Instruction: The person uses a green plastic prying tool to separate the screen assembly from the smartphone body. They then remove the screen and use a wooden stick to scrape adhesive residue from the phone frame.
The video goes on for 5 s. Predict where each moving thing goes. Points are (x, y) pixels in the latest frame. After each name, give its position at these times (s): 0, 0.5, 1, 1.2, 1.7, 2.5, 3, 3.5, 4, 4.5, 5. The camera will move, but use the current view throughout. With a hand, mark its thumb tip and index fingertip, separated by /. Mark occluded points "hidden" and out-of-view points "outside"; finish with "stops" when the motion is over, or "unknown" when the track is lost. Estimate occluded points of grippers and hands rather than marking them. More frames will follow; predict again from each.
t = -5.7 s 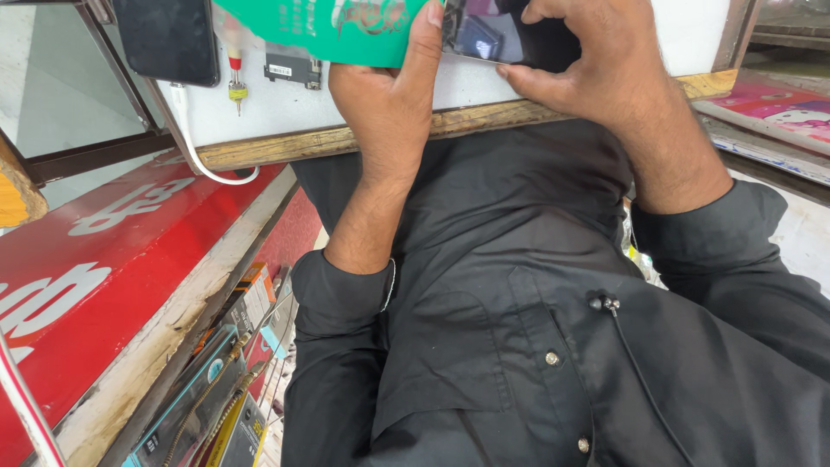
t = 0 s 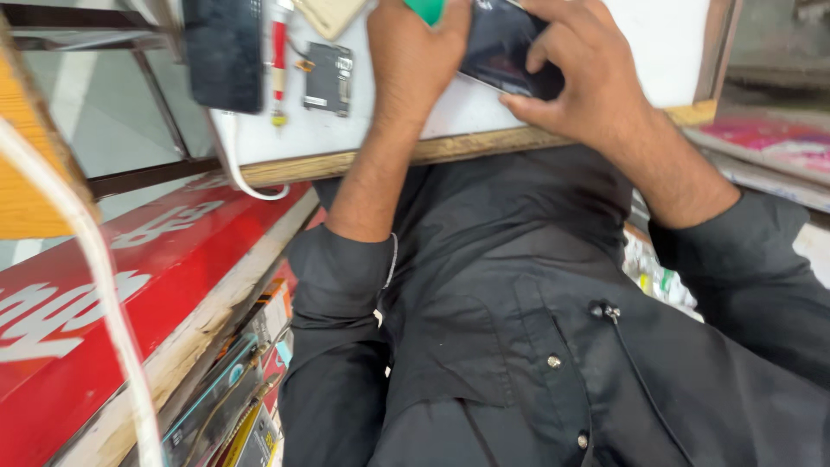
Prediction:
green plastic prying card: (425, 8) outside outside outside outside outside outside outside outside outside outside
smartphone screen assembly: (508, 49) (517, 25) (503, 40) (500, 38) (499, 34) (488, 59) (491, 57) (492, 60) (493, 62) stops
silver smartphone frame: (506, 54) (516, 29) (501, 44) (498, 42) (497, 39) (488, 62) (491, 60) (492, 63) (493, 65) stops
left hand: outside outside outside outside outside (440, 4)/outside (440, 9)/(431, 1) (444, 24)/(429, 14) (447, 23)/(436, 19) (449, 12)/(434, 2) (441, 16)/(423, 2)
right hand: (523, 97)/(551, 69) (512, 70)/(541, 38) (505, 81)/(527, 45) (503, 84)/(526, 49) (499, 80)/(525, 48) (492, 105)/(516, 71) (490, 104)/(515, 69) (491, 104)/(516, 72) (496, 107)/(522, 75) stops

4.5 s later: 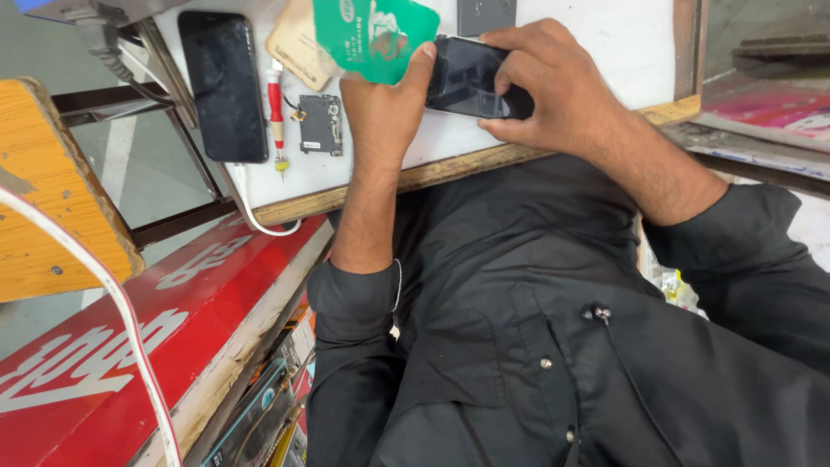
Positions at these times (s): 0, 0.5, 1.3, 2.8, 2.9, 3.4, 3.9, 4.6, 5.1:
green plastic prying card: (372, 32) (357, 40) (396, 19) (376, 25) (373, 28) (394, 28) (406, 26) (399, 29) (420, 24)
left hand: (429, 43)/(415, 35) (424, 47)/(406, 36) (430, 23)/(414, 12) (426, 40)/(407, 31) (425, 50)/(409, 45) (428, 37)/(416, 45) (430, 19)/(417, 26) (429, 32)/(413, 36) (434, 20)/(425, 25)

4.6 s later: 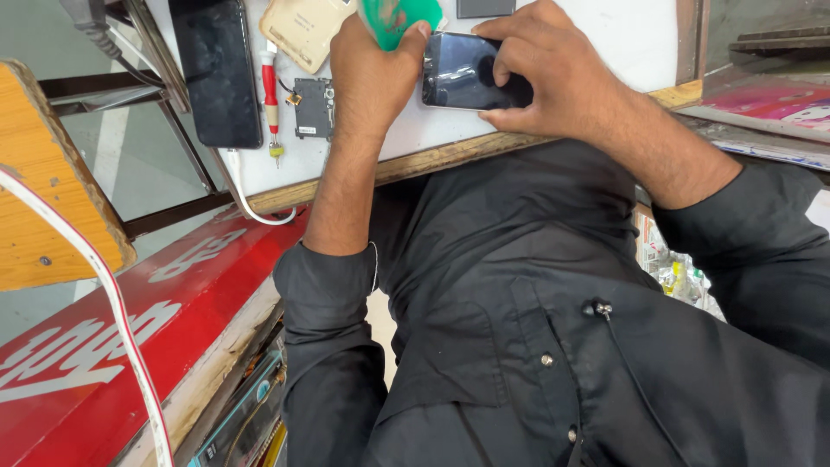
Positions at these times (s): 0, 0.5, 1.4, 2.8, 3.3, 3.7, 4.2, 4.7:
green plastic prying card: (397, 16) (418, 11) (406, 16) (408, 15) (382, 27) (399, 28) (403, 25) (386, 52)
left hand: (428, 18)/(411, 23) (432, 6)/(424, 12) outside/(440, 2) outside/(427, 5) (423, 37)/(413, 37) (425, 25)/(405, 23) (429, 17)/(411, 15) (426, 68)/(412, 71)

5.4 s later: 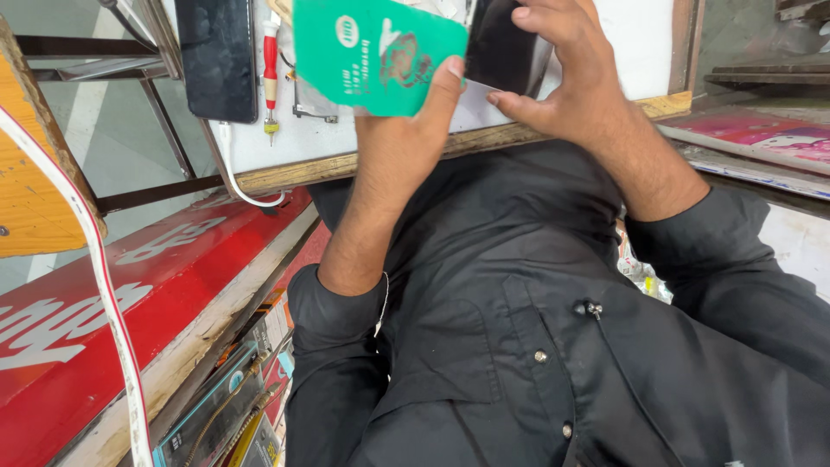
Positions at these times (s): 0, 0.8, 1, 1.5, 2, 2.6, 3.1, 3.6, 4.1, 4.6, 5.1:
green plastic prying card: (376, 56) (504, 162) (432, 145) (405, 108) (386, 49) (365, 27) stops
smartphone screen assembly: (506, 42) (600, 69) (605, 74) (605, 66) (597, 63) (587, 66) (604, 44) (570, 55) (547, 64) (552, 72) (553, 74)
silver smartphone frame: (503, 44) (579, 71) (581, 76) (580, 70) (572, 67) (570, 68) (588, 45) (550, 41) (508, 46) (487, 41) (486, 49)
left hand: (454, 68)/(438, 52) (560, 121)/(563, 98) (498, 115)/(494, 94) (405, 89)/(401, 56) (409, 91)/(393, 82) (597, 392)/(582, 381) (584, 191)/(570, 131) (504, 120)/(497, 85) (462, 109)/(460, 81) (444, 95)/(444, 70) (454, 106)/(451, 83)
right hand: (493, 92)/(523, 19) (548, 116)/(609, 69) (557, 116)/(627, 69) (558, 119)/(681, 37) (550, 124)/(666, 36) (591, 91)/outside (653, 36)/outside (617, 28)/outside (596, 43)/outside (609, 41)/(558, 6) (606, 41)/(546, 13)

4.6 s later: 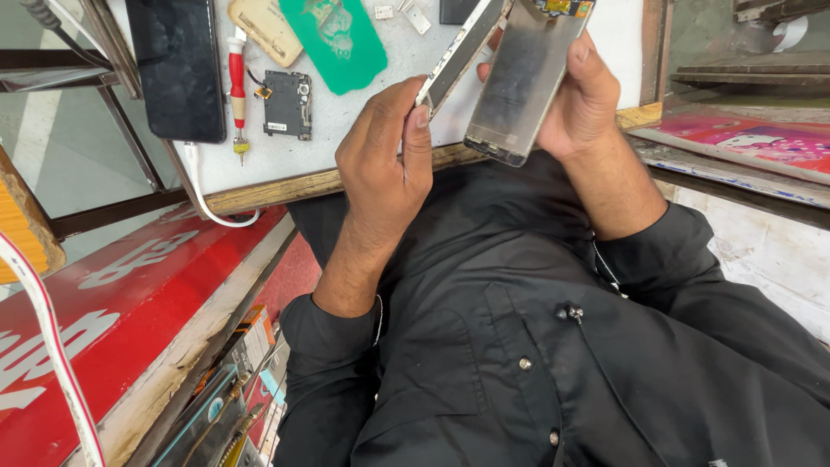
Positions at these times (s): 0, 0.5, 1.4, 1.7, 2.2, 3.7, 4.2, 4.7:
smartphone screen assembly: (528, 78) (529, 80) (504, 86) (507, 87) (513, 98) (531, 92) hidden hidden
silver smartphone frame: (463, 49) (462, 58) (439, 60) (449, 65) (485, 77) (427, 70) (428, 66) (431, 82)
left hand: (421, 105)/(420, 79) (431, 115)/(428, 92) (400, 112)/(394, 85) (422, 122)/(401, 83) (445, 130)/(445, 77) (395, 100)/(389, 61) (394, 96)/(395, 60) (408, 106)/(406, 75)
right hand: (582, 47)/(531, 12) (580, 48)/(521, 19) (551, 49)/(524, 9) (552, 47)/(521, 14) (528, 37)/(505, 14) (544, 61)/(521, 29) unknown

